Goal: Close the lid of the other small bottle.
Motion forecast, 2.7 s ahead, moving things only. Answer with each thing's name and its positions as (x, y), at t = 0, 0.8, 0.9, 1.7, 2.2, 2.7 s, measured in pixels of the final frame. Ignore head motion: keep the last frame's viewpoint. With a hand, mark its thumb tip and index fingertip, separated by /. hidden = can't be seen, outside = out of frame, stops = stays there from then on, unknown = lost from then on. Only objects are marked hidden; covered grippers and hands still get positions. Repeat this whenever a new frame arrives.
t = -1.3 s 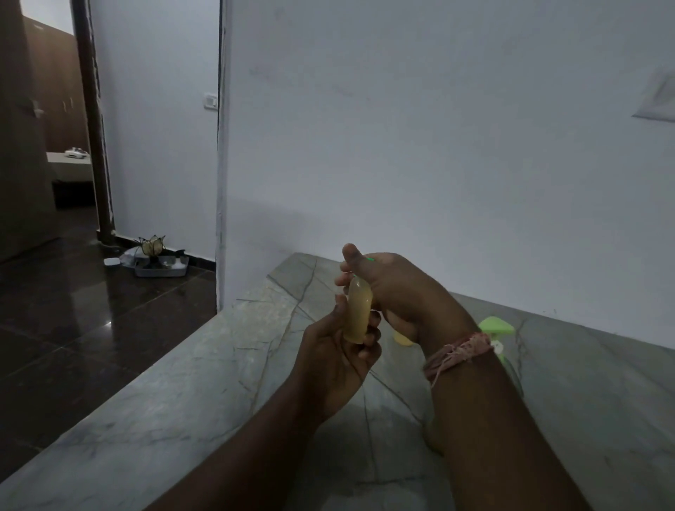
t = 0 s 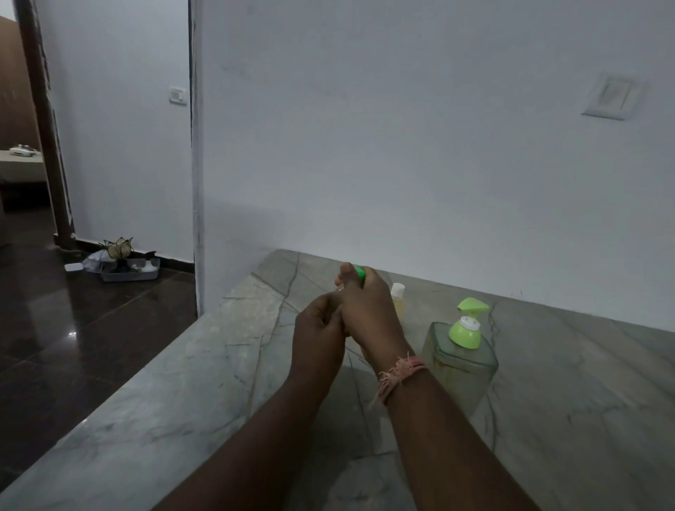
clear soap dispenser with green pump: (460, 363) (460, 363) (460, 363) (460, 363) (460, 363) (451, 300)
left hand: (342, 310)/(356, 297) (331, 325)/(330, 290) (332, 327)/(331, 291) (357, 333)/(362, 304) (452, 319)/(437, 330) (446, 276)/(465, 280)
right hand: (347, 262)/(343, 271) (351, 287)/(364, 284) (352, 288)/(364, 284) (379, 298)/(379, 299) (544, 335)/(514, 341) (479, 275)/(461, 279)

